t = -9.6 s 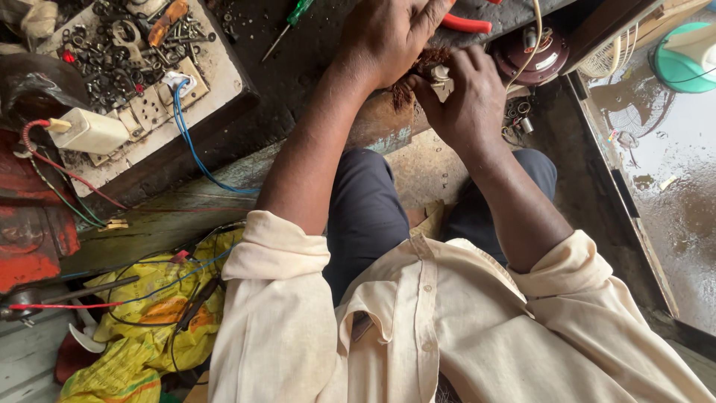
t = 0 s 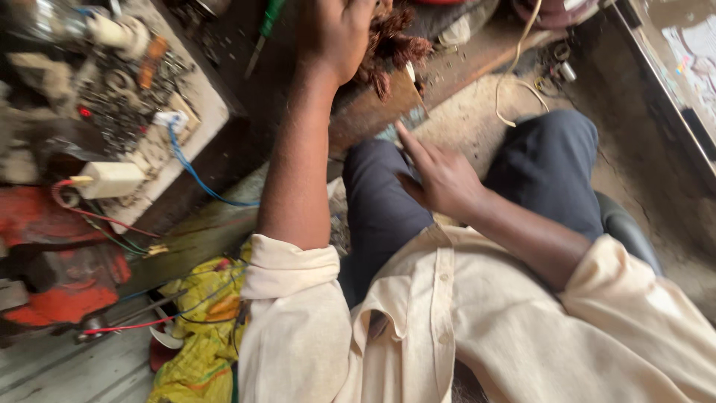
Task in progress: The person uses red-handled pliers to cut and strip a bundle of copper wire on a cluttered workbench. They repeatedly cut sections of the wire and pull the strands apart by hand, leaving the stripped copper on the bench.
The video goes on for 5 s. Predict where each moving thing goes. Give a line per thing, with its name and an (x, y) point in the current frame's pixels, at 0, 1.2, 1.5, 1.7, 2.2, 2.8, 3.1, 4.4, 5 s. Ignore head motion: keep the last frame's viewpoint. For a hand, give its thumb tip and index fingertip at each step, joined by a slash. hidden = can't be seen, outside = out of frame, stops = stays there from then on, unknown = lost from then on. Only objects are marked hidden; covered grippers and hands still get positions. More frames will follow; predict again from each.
motor stator with copper wire windings: (387, 47) (332, 24) (330, 29) (329, 31) (315, 30) (319, 39) (312, 31) (321, 40) (330, 40)
left hand: outside/(370, 3) (318, 57)/(282, 20) (343, 65)/(287, 19) (342, 65)/(291, 28) (335, 61)/(290, 25) (330, 77)/(282, 28) (312, 79)/(284, 42) (360, 76)/(267, 6) (366, 78)/(270, 11)
right hand: (403, 180)/(407, 124) (448, 174)/(450, 160) (445, 180)/(444, 167) (438, 176)/(434, 159) (329, 76)/(294, 24) (327, 70)/(305, 31) (327, 80)/(303, 48) (339, 63)/(321, 49) (352, 49)/(346, 35)

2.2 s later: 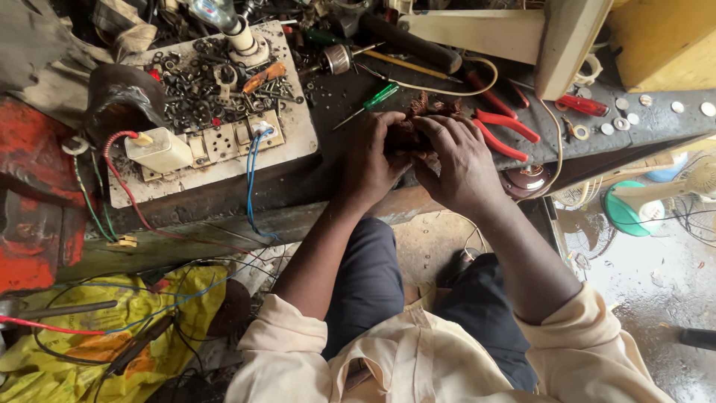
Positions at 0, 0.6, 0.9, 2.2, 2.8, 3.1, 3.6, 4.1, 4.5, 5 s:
left hand: (415, 152)/(401, 114) (409, 163)/(401, 114) (400, 159)/(393, 123) (432, 172)/(393, 94) (432, 175)/(394, 98) (423, 173)/(390, 94) (424, 165)/(378, 87) (427, 171)/(383, 89) stops
right hand: (418, 163)/(421, 118) (414, 158)/(418, 125) (415, 165)/(414, 136) (424, 156)/(420, 142) (437, 152)/(439, 141) (420, 168)/(422, 131) (400, 166)/(399, 152) (418, 153)/(414, 141) (425, 148)/(427, 136) (406, 160)/(417, 137)

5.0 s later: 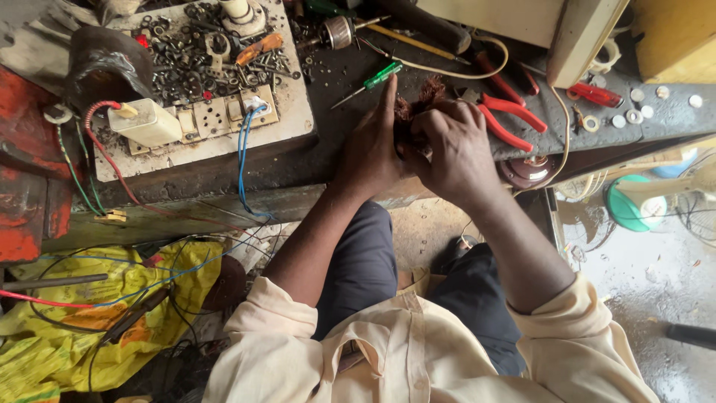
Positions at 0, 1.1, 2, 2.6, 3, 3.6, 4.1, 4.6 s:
motor stator with copper wire windings: (418, 114) (424, 122) (425, 123) (439, 140) (431, 117) (436, 115) (450, 111) (447, 109)
left hand: (429, 162)/(386, 75) (433, 164)/(391, 71) (430, 163)/(397, 72) (429, 172)/(420, 93) (432, 155)/(396, 66) (429, 135)/(399, 67) (443, 133)/(440, 115) (448, 114)/(438, 110)
right hand: (406, 151)/(419, 128) (466, 163)/(487, 131) (453, 139)/(461, 115) (429, 248)/(436, 230) (416, 261)/(417, 247) (415, 263)/(416, 250) (414, 262)/(415, 248) (408, 262)/(411, 249)

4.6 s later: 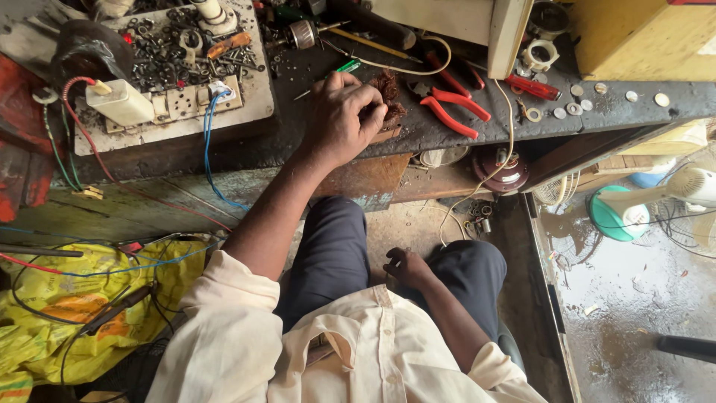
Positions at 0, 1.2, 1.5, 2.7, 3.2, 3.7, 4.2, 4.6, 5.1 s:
motor stator with copper wire windings: (384, 104) (369, 106) (369, 107) (377, 113) stops
left hand: (385, 108)/(376, 105) (375, 134)/(340, 78) (380, 140)/(348, 76) (384, 154)/(338, 75) (384, 146)/(336, 73) (380, 131)/(364, 96) (377, 119)/(370, 115) (374, 117)/(374, 114) (366, 120)/(364, 117)
right hand: (385, 267)/(389, 256) (384, 274)/(388, 261) (383, 274)/(386, 261) (381, 268)/(382, 258) (382, 269)/(384, 258) (381, 265)/(383, 255) (383, 267)/(385, 256) (395, 228)/(397, 213) (382, 129)/(383, 114)

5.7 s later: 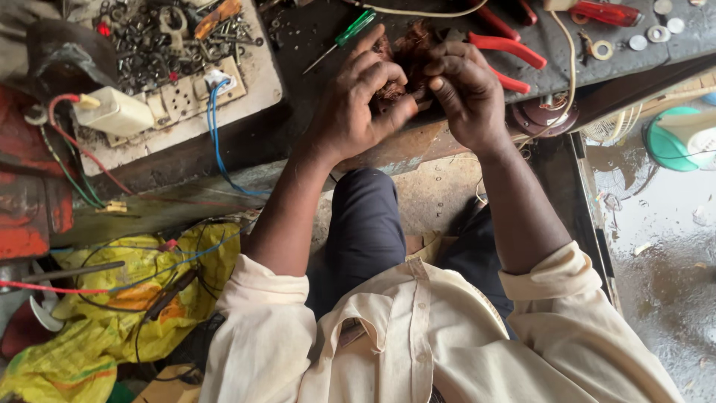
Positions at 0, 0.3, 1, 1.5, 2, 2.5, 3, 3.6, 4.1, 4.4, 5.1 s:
motor stator with copper wire windings: (407, 69) (410, 71) (414, 69) (410, 63) (390, 74) (402, 65) (404, 66) (409, 65) (403, 65) stops
left hand: (409, 101)/(398, 84) (410, 96)/(396, 84) (388, 79)/(394, 77) (403, 84)/(388, 80) (395, 94)/(387, 82) (389, 86)/(384, 84) (392, 84)/(389, 80) (395, 84)/(396, 73) (383, 87)/(354, 29) (369, 80)/(354, 33) (412, 106)/(358, 22)
right hand: (430, 82)/(430, 72) (431, 83)/(431, 73) (432, 81)/(433, 72) (426, 84)/(432, 72) (402, 93)/(389, 64) (426, 72)/(432, 57) (431, 70)/(433, 56) (435, 69)/(436, 55) (439, 67)/(441, 52) stops

